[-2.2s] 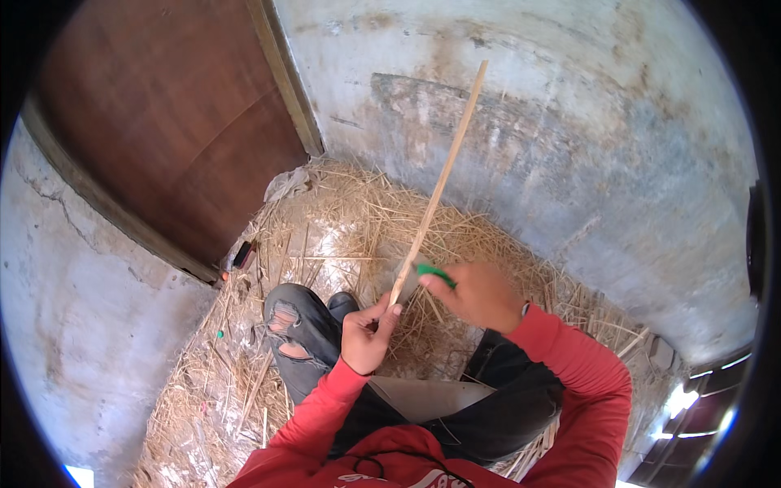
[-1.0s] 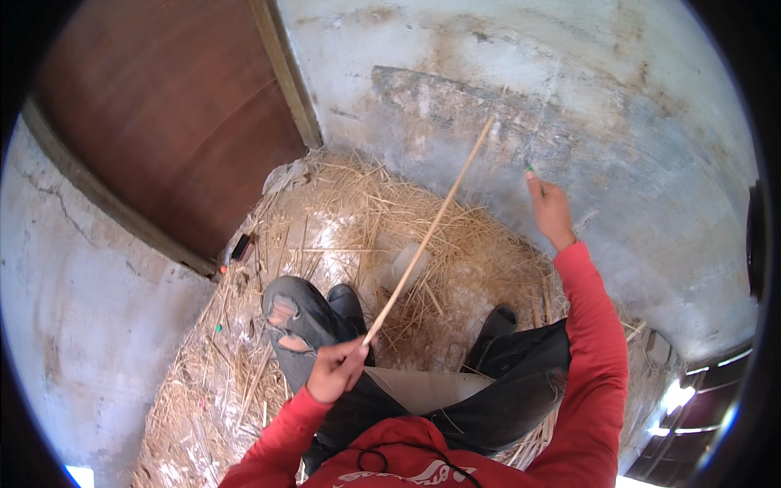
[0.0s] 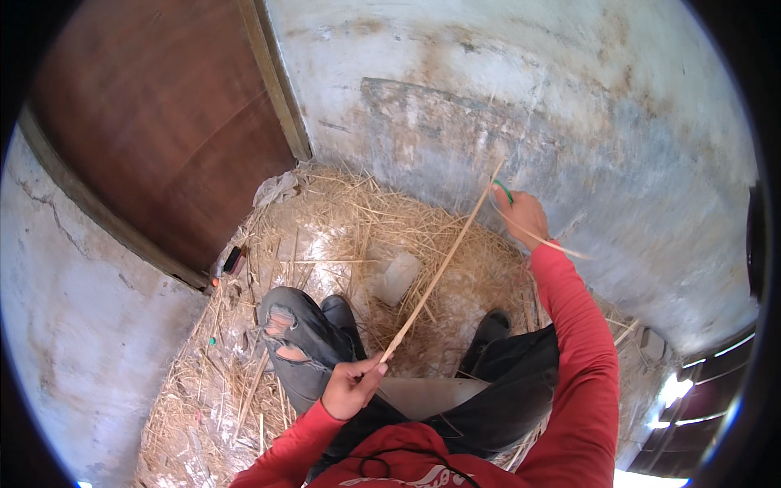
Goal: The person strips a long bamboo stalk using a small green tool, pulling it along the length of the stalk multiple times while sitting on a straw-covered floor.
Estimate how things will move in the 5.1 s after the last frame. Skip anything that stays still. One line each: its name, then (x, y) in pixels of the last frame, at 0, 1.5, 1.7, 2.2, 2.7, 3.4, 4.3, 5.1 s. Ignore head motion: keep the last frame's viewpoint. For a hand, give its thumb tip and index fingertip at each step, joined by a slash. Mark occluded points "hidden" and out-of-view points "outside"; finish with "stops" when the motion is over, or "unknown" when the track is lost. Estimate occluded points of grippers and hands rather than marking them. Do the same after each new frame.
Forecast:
long bamboo strip: (442, 268) (385, 202) (371, 206) (400, 202) (443, 196) (449, 235) (458, 269) (464, 254)
green utility knife: (505, 192) hidden (535, 204) (481, 223) (443, 238) (493, 206) (504, 218) (515, 202)
left hand: (383, 367)/(394, 355) (337, 326)/(359, 319) (343, 309)/(364, 303) (378, 251)/(396, 245) (411, 259)/(417, 242) (393, 311)/(404, 290) (330, 487)/(355, 435) (416, 321)/(428, 290)

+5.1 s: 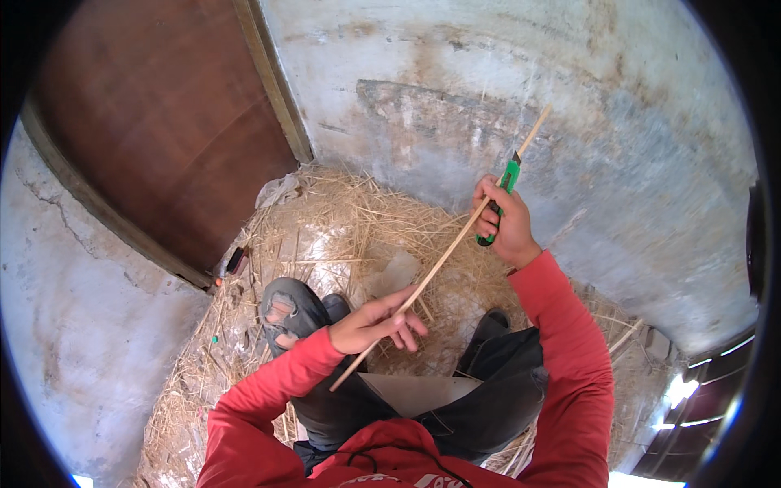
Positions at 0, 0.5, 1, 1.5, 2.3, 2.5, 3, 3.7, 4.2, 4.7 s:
long bamboo strip: (450, 248) (416, 224) (404, 227) (398, 240) (437, 227) (428, 217) (431, 254) (415, 246) (435, 329) (456, 329)
green utility knife: (502, 195) (435, 251) (417, 240) (532, 176) (465, 209) (432, 260) (488, 204) (599, 237) (522, 323) (521, 303)
left hand: (403, 315)/(417, 284) (401, 263)/(413, 248) (388, 277)/(401, 265) (360, 309)/(383, 300) (400, 284)/(413, 269) (393, 279)/(406, 265) (375, 319)/(390, 303) (345, 362)/(355, 339) (340, 392)/(348, 373) (351, 388)/(362, 369)
right hand: (488, 179)/(483, 197) (426, 255)/(441, 265) (432, 236)/(441, 245) (524, 179)/(519, 200) (456, 213)/(457, 224) (425, 258)/(437, 262) (479, 202)/(487, 215) (604, 246)/(585, 257) (521, 323)/(519, 330) (520, 304)/(518, 316)

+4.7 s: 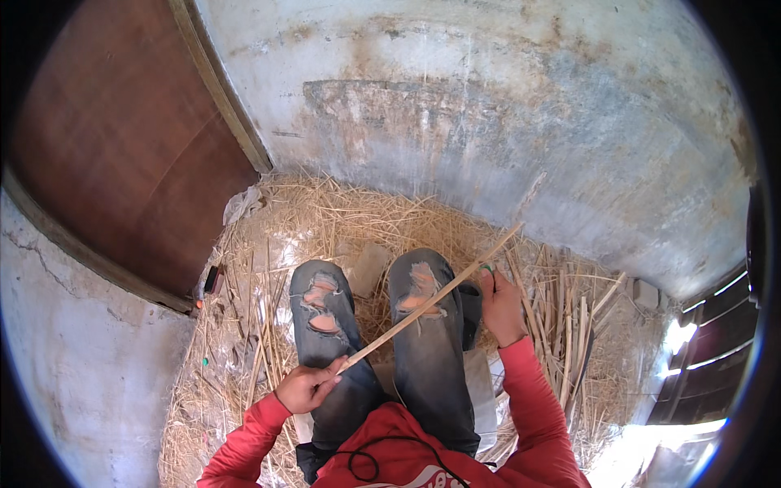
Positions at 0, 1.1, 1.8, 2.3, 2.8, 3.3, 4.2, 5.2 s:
long bamboo strip: (427, 305) (348, 137) (373, 165) (378, 191) (390, 223) (388, 228) (407, 211) (375, 206)
green utility knife: (488, 268) (395, 157) (374, 199) (382, 207) (414, 190) (422, 185) (445, 174) (389, 216)
left hand: (336, 381)/(343, 360) (342, 214)/(336, 192) (355, 232)/(358, 218) (364, 247)/(367, 229) (372, 274)/(370, 258) (364, 287)/(364, 270) (366, 288)/(378, 272) (360, 262)/(362, 240)
right hand: (487, 269)/(489, 282) (366, 163)/(376, 168) (353, 208)/(361, 210) (371, 210)/(384, 215) (415, 195)/(427, 208) (428, 191)/(431, 196) (422, 176)/(424, 190) (381, 217)/(394, 224)

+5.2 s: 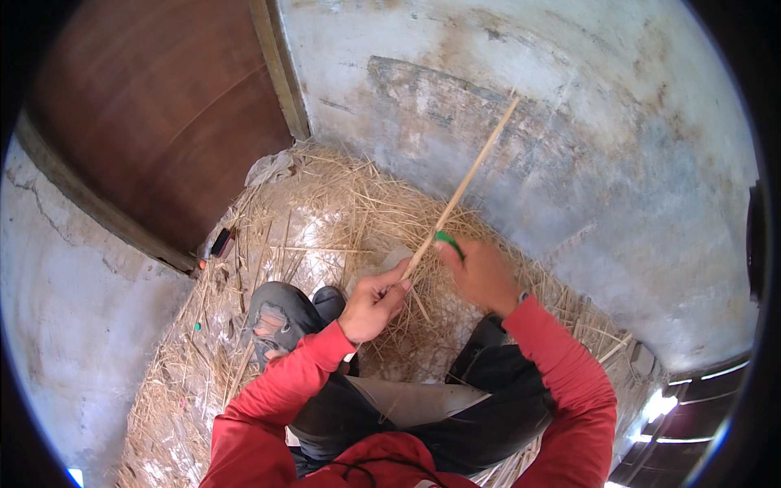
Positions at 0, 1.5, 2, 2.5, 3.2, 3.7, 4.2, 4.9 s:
long bamboo strip: (438, 227) (420, 205) (435, 217) (431, 287) (434, 227) (421, 295) (364, 311) (454, 270)
green utility knife: (450, 243) (469, 250) (432, 266) (432, 268) (432, 271) (504, 217) (500, 224) (491, 236)
left hand: (407, 287)/(414, 260) (396, 258)/(404, 245) (399, 278)/(410, 259) (353, 370)/(373, 359) (398, 290)/(409, 266) (365, 362)/(380, 334) (300, 413)/(312, 386) (434, 290)/(448, 262)
right hand: (444, 244)/(452, 252) (457, 254)/(466, 257) (423, 274)/(441, 278) (589, 186)/(584, 193) (428, 274)/(437, 274) (497, 215)/(505, 229) (600, 201)/(592, 216) (472, 234)/(464, 253)

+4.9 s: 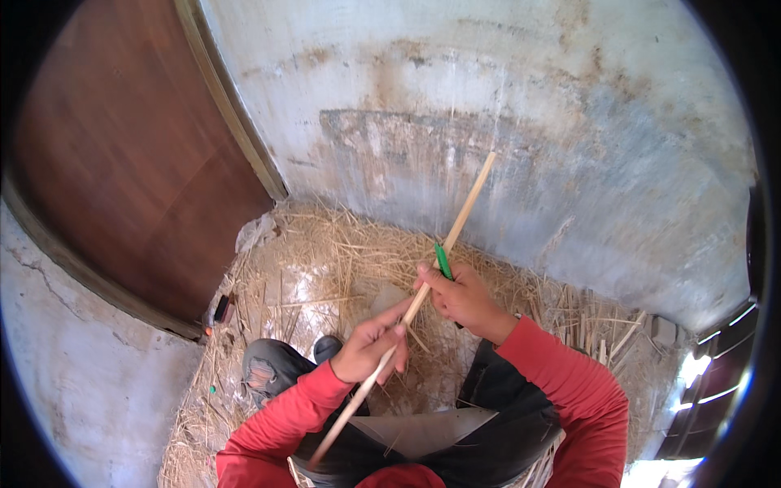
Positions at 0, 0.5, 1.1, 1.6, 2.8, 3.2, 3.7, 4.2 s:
long bamboo strip: (415, 305) (386, 332) (398, 333) (454, 317) (429, 392) (439, 390) (468, 363) (448, 323)
green utility knife: (444, 265) (447, 242) (455, 261) (557, 239) (489, 366) (469, 378) (447, 386) (477, 385)
left hand: (398, 328)/(410, 299) (384, 346)/(392, 319) (391, 349)/(400, 319) (339, 406)/(346, 394) (317, 449)/(315, 447) (353, 441)/(350, 437) (406, 411)/(402, 413) (380, 413)/(381, 406)
right hand: (422, 268)/(423, 287) (445, 250)/(454, 260) (437, 260)/(436, 270) (536, 232)/(526, 249) (487, 374)/(481, 377) (468, 383)/(464, 385) (450, 388)/(445, 390) (455, 385)/(454, 388)

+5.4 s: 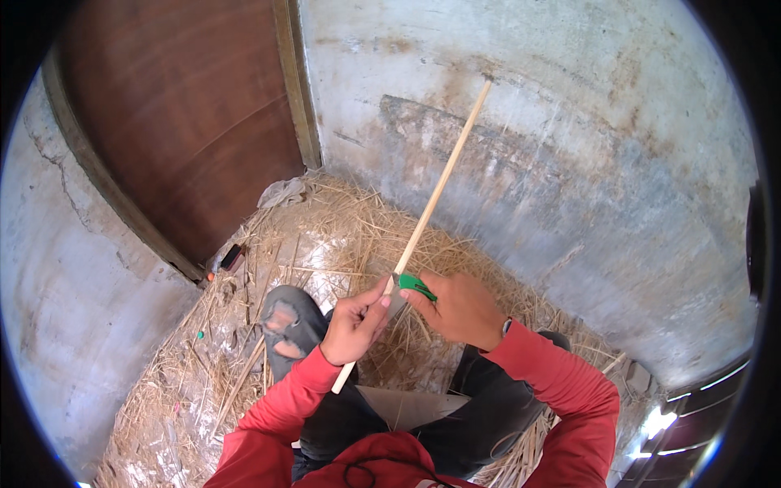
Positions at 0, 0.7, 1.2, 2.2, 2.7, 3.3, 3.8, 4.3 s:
long bamboo strip: (417, 233) (413, 206) (430, 227) (412, 229) (420, 268) (428, 264) (460, 269) (461, 281)
green utility knife: (419, 287) (486, 224) (428, 261) (437, 261) (476, 216) (527, 205) (568, 196) (581, 202)
left hand: (386, 302)/(393, 277) (396, 264)/(397, 242) (405, 273)/(415, 253) (380, 283)/(395, 264) (382, 309)/(399, 294) (372, 322)/(390, 305) (384, 336)/(403, 315) (383, 345)/(403, 322)
right hand: (409, 296)/(425, 292) (480, 224)/(480, 236) (422, 264)/(434, 272) (429, 264)/(437, 267) (472, 214)/(479, 234) (570, 231)/(569, 243) (549, 185)/(554, 184) (566, 194)/(566, 197)

